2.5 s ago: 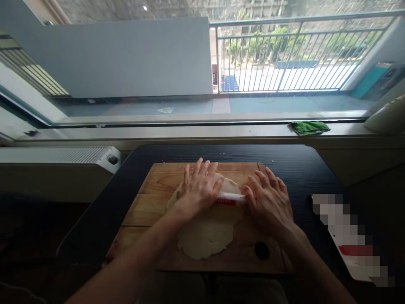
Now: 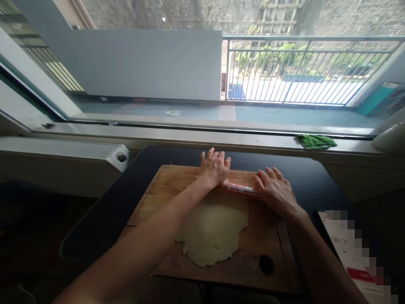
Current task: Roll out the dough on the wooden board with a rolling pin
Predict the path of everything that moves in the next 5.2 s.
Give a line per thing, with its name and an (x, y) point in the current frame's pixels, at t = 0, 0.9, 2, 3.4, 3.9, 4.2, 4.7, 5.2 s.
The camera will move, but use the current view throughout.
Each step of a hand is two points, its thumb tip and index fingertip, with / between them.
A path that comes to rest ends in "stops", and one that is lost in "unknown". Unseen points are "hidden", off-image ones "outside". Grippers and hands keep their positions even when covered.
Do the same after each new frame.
wooden rolling pin with red and white label: (239, 188) (239, 197) (250, 174) (195, 204) (201, 199) (204, 203) (203, 196) (204, 191)
flat sheet of pale dough: (212, 225) (212, 225) (213, 222) (199, 216) stops
left hand: (229, 162)/(225, 157) (231, 178)/(228, 165) (194, 191)/(194, 182) (189, 182)/(190, 186) (198, 195)/(192, 189) (191, 191)/(190, 196) (192, 182)/(191, 190) (195, 171)/(192, 181)
right hand: (257, 179)/(258, 175) (258, 192)/(261, 180) (264, 189)/(266, 181) (214, 166)/(216, 170) (218, 174)/(220, 180) (219, 181)/(218, 183) (219, 176)/(218, 177) (220, 169)/(220, 171)

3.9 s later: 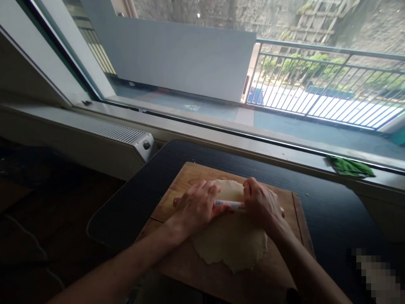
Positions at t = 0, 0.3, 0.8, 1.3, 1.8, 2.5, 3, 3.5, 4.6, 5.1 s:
wooden rolling pin with red and white label: (227, 206) (229, 212) (229, 204) (230, 198) (232, 196) (232, 202) (233, 199) (232, 197) (232, 190) (231, 186)
left hand: (227, 203)/(219, 194) (221, 197)/(216, 201) (223, 188)/(218, 195) (225, 176)/(218, 185) (226, 174)/(219, 181) (224, 184)/(216, 192) (224, 177)/(216, 185) (211, 173)/(205, 180) (214, 180)/(214, 169) (218, 175)/(217, 165)
right hand: (248, 184)/(246, 190) (248, 192)/(244, 193) (248, 186)/(244, 187) (250, 179)/(247, 180) (258, 179)/(258, 186) (261, 191)/(262, 200) (266, 188)/(265, 198) (267, 191)/(265, 199) (256, 187)/(257, 177) (254, 183)/(255, 174)

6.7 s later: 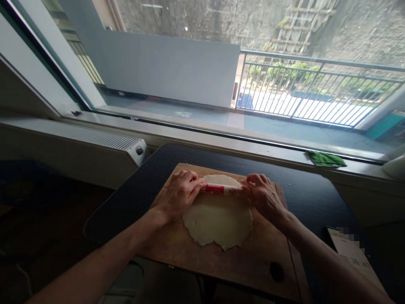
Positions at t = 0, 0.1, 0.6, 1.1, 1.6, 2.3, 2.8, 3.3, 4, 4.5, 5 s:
wooden rolling pin with red and white label: (219, 189) (218, 196) (219, 189) (227, 194) (228, 193) (226, 203) (229, 202) (227, 203) (225, 202) (228, 201) (224, 199)
left hand: (200, 187)/(206, 180) (196, 198)/(205, 187) (198, 187)/(205, 179) (207, 191)/(213, 179) (208, 173)/(205, 181) (210, 173)/(206, 181) (211, 174)/(207, 182) (210, 184)/(208, 186) (210, 192)/(211, 179) (213, 198)/(213, 180) (215, 209)/(216, 190)
right hand: (247, 191)/(243, 186) (249, 201)/(243, 190) (243, 198)/(239, 188) (261, 217)/(252, 203) (259, 214)/(252, 200) (264, 226)/(257, 210) (266, 225)/(255, 207) (268, 225)/(254, 210) (250, 225)/(250, 201) (246, 210)/(249, 188) (239, 194)/(240, 178)

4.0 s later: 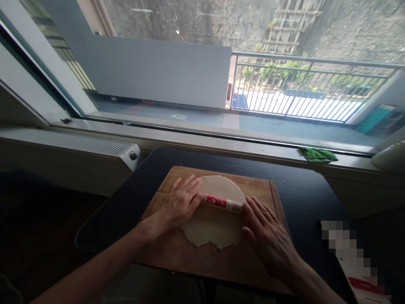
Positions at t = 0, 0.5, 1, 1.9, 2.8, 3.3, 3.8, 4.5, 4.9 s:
wooden rolling pin with red and white label: (220, 203) (223, 202) (219, 200) (199, 193) (200, 203) (184, 196) (201, 194) (218, 174) (235, 185)
flat sheet of pale dough: (214, 214) (214, 214) (214, 214) (214, 214) (214, 214) (214, 214) (214, 214) (218, 228) (227, 231)
left hand: (204, 193)/(206, 181) (208, 200)/(207, 181) (210, 210)/(211, 191) (188, 219)/(189, 199) (192, 241)/(192, 218) (166, 221)/(167, 204) (166, 214)/(163, 205) (189, 214)/(181, 195) (202, 208)/(193, 205)
right hand: (245, 224)/(244, 200) (241, 209)/(243, 187) (234, 194)/(235, 179) (190, 169)/(192, 161) (193, 181)/(191, 169) (176, 164)/(175, 164) (221, 191)/(216, 185) (232, 192)/(233, 191) (253, 203)/(252, 199)

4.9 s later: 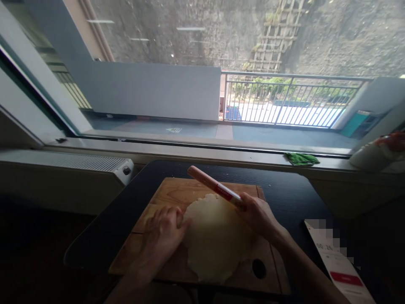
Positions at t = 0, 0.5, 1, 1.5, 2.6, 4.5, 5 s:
wooden rolling pin with red and white label: (223, 191) (228, 191) (223, 196) (199, 212) (204, 213) hidden (198, 213)
flat sheet of pale dough: (216, 236) (217, 236) (210, 228) stops
left hand: (191, 215)/(183, 214) (192, 214)/(189, 213) (187, 201)/(186, 191) (188, 209)/(185, 211) (197, 222)/(198, 208) unknown
right hand: (239, 207)/(239, 203) (240, 209)/(240, 204) (239, 211)/(236, 205) (214, 185)/(214, 183) (232, 180)/(228, 172) (375, 288)/(362, 272) outside/(367, 292)

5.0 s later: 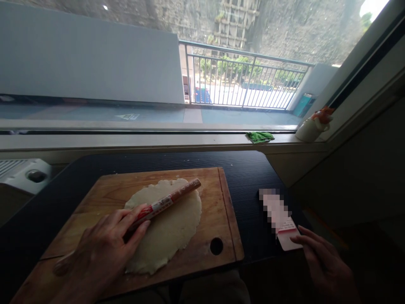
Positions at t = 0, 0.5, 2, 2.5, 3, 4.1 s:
wooden rolling pin with red and white label: (146, 213) (158, 213) (144, 200) (145, 201) (145, 200) (140, 203)
left hand: (146, 225)/(147, 207) (160, 200)/(155, 204) (139, 191)/(138, 185) (141, 199)/(138, 194) (143, 195)/(140, 186) (131, 196)/(133, 185)
right hand: (307, 249)/(298, 239) (186, 180)/(180, 175) (164, 168)/(169, 166) (167, 175)/(172, 172) (163, 169)/(170, 168) (153, 169)/(157, 162)

